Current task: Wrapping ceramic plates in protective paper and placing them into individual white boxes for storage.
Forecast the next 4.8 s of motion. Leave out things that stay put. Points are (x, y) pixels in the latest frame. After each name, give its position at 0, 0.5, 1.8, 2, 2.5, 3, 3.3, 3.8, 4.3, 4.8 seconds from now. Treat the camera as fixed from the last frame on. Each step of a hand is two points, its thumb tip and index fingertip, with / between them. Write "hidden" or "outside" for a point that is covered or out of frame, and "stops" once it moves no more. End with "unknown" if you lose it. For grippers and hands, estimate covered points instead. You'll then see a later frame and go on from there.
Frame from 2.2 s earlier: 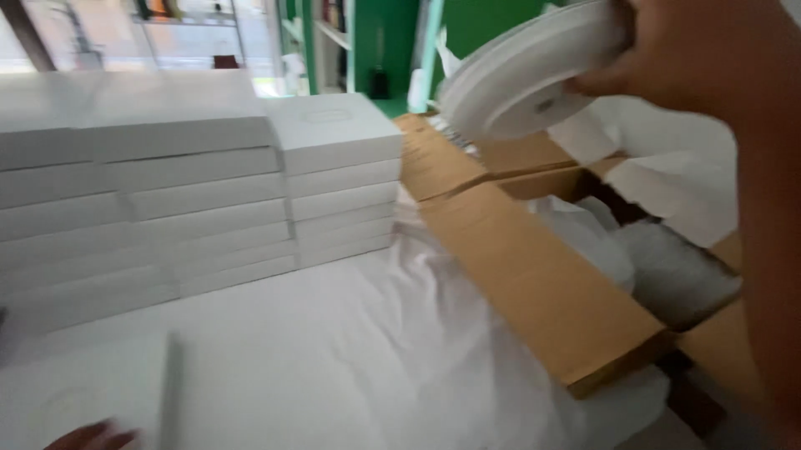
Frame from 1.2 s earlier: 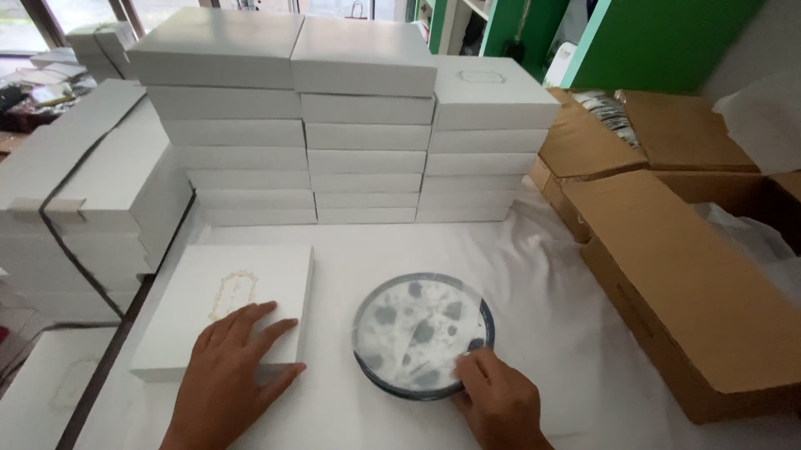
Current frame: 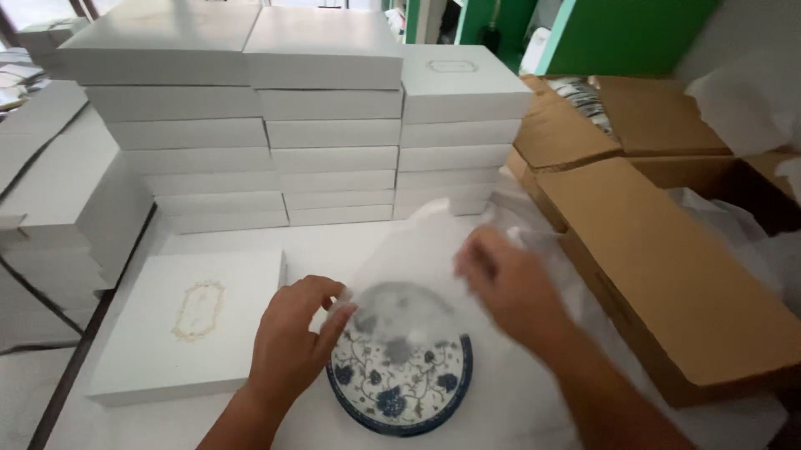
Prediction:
blue floral ceramic plate: (400, 359) (400, 359) (400, 358) (398, 353) (416, 324) (498, 257) (496, 262) (495, 256) stops
translucent white paper sheet: (411, 278) outside hidden hidden hidden hidden hidden hidden hidden hidden
translucent white paper sheet: hidden hidden hidden hidden (332, 315) (395, 328) (391, 339) (393, 323) (384, 270) (386, 315)
left hand: (354, 308)/(347, 296) (370, 337)/(366, 305) (342, 321)/(320, 337) (343, 315)/(322, 332) (323, 293)/(311, 322) (341, 309)/(320, 318) (324, 308)/(324, 309) (333, 294)/(337, 302) (337, 301)/(341, 299) (349, 377)/(340, 368)
right hand: (465, 256)/(469, 271) outside (400, 301)/(394, 277) (396, 297)/(389, 276) (444, 251)/(443, 261) (542, 238)/(543, 245) (540, 243)/(539, 247) (486, 288)/(475, 220) (457, 263)/(444, 261) (456, 317)/(442, 325)

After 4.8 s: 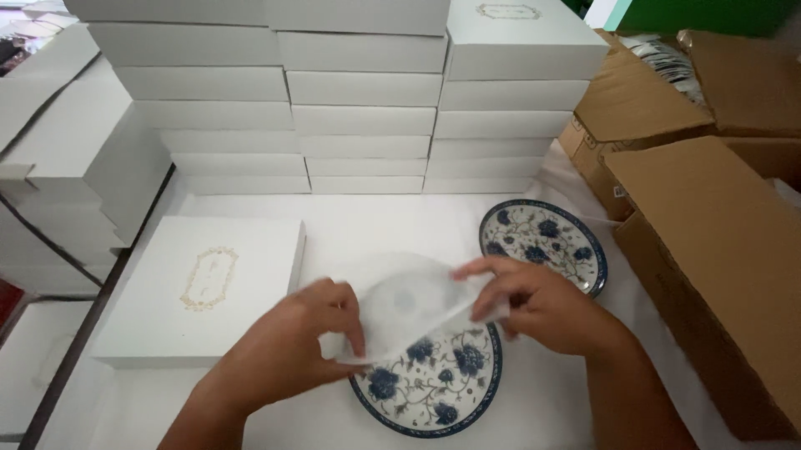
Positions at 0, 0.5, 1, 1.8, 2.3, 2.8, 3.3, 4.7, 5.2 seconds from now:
translucent white paper sheet: (411, 306) (422, 338) (428, 351) (430, 355) (432, 347) (432, 348) (430, 346) (430, 356) (427, 363)
left hand: (366, 371)/(356, 362) (364, 417)/(347, 407) (408, 385)/(395, 271) (401, 435)/(396, 285) (400, 436)/(400, 283) (401, 435)/(400, 283) (404, 430)/(398, 281) outside/(391, 282) (404, 436)/(390, 267)
right hand: (491, 315)/(474, 324) (505, 366)/(500, 374) (501, 291)/(495, 290) (455, 286)/(457, 293) (458, 279)/(445, 253) (462, 282)/(446, 262) (474, 294)/(457, 261) (526, 421)/(510, 408) (595, 280)/(594, 273)

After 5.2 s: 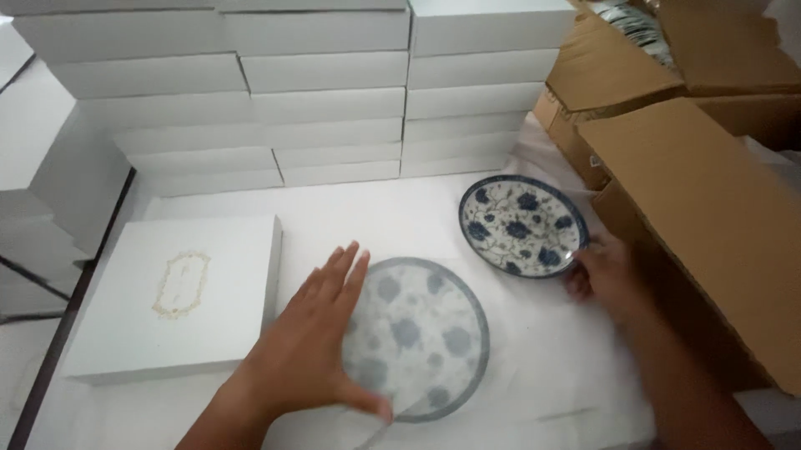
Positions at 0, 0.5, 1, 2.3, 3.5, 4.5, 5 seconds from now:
blue floral ceramic plate: (523, 226) (449, 269) (402, 336) (464, 287) (400, 439) stops
white box with gold emblem: (180, 294) (180, 294) (180, 294) (170, 295) (320, 449) (256, 429) (231, 427)
left hand: (392, 422)/(365, 254) (318, 285)/(315, 271) (331, 297)/(329, 301) (311, 302)/(260, 232) outside outside/(136, 396) outside/(156, 391)
right hand: (574, 249)/(572, 242) (532, 277)/(526, 253) (486, 323)/(467, 294) (522, 271)/(508, 261) (426, 372)/(408, 344) (346, 398)/(338, 305) (290, 422)/(243, 365)

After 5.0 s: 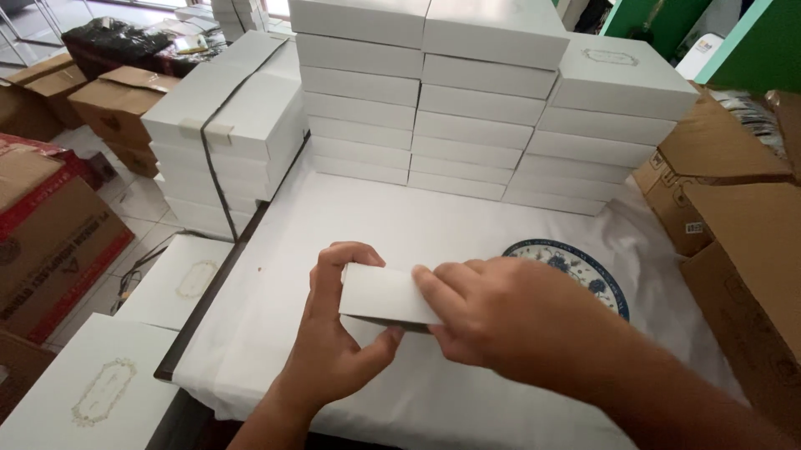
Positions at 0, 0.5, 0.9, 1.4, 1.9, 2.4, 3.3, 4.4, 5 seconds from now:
blue floral ceramic plate: (566, 275) (566, 275) (566, 275) (566, 275) (566, 275) (566, 275) (566, 275) (604, 293) (633, 307)
white box with gold emblem: (419, 302) (435, 301) (442, 298) (439, 297) (440, 298) (449, 302) (438, 260) (420, 261) (450, 277)
left hand: (388, 331)/(377, 270) (381, 332)/(344, 290) (372, 303)/(382, 272) (404, 314)/(397, 268) (394, 311)/(393, 275) (357, 348)/(405, 275) (394, 340)/(403, 242) (493, 366)/(482, 289) (528, 410)/(511, 370)
right hand: (440, 323)/(422, 274) (425, 305)/(431, 260) (432, 267)/(430, 252) (416, 279)/(421, 211) (467, 298)/(552, 196) (511, 301)/(561, 202) (666, 306)/(651, 314) (579, 327)/(585, 317) (546, 331)/(555, 313)

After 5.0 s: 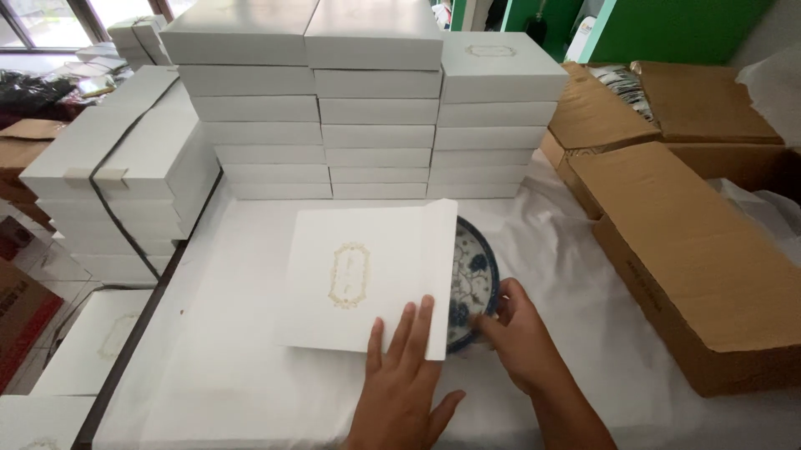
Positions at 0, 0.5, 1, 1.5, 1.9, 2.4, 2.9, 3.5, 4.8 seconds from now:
blue floral ceramic plate: (466, 280) (469, 284) (485, 284) hidden hidden hidden hidden hidden (376, 259)
white box with gold emblem: (369, 280) (370, 289) (380, 294) (392, 301) (397, 314) (414, 312) (413, 336) (455, 381) (415, 290)
left hand: (462, 392)/(441, 358) (321, 297)/(249, 252) (318, 297)/(290, 251) (331, 301)/(314, 261) (336, 308)/(315, 264) (350, 313)/(326, 270) (357, 330)/(380, 313) (326, 295)/(388, 297) (377, 328)/(337, 268)
right hand: (471, 313)/(478, 295) (456, 325)/(456, 286) (467, 329)/(466, 277) (484, 331)/(462, 292) (485, 331)/(468, 291) (461, 323)/(455, 291) (512, 344)/(537, 250) (509, 341)/(469, 323) (439, 327)/(455, 285)

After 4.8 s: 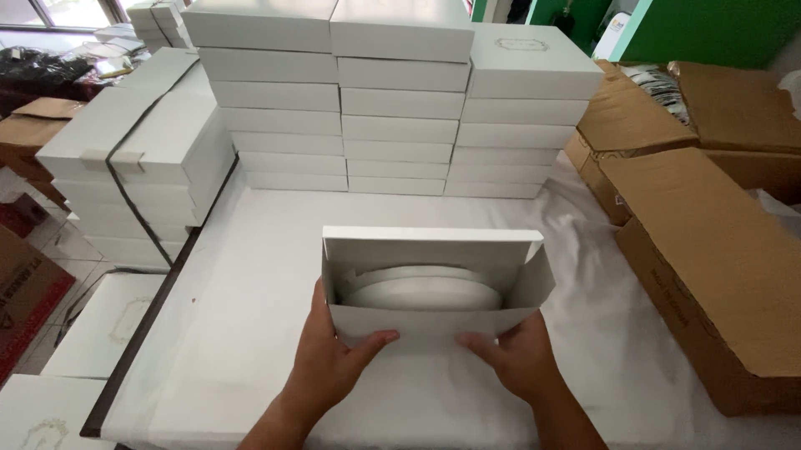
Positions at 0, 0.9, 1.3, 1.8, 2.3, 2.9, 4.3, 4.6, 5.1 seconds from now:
blue floral ceramic plate: (417, 273) (421, 277) (416, 275) (434, 302) hidden hidden hidden hidden hidden
blue floral ceramic plate: (419, 295) (422, 299) (419, 298) (434, 326) hidden hidden hidden hidden hidden
white box with gold emblem: (434, 294) (434, 298) (431, 297) (434, 312) (433, 332) (433, 339) (433, 327) (425, 323) (418, 313)
left hand: (395, 332)/(354, 267) (405, 331)/(331, 257) (404, 337)/(318, 262) (365, 339)/(346, 324) (349, 341)/(353, 320) (333, 358)/(359, 329) (353, 358)/(341, 321) (334, 332)/(340, 316) (321, 308)/(343, 305)
right hand: (456, 333)/(474, 290) (450, 335)/(483, 294) (455, 343)/(524, 288) (525, 339)/(571, 305) (531, 354)/(536, 331) (537, 343)/(538, 343) (526, 343)/(517, 317) (479, 344)/(486, 318) (481, 326)/(481, 305)

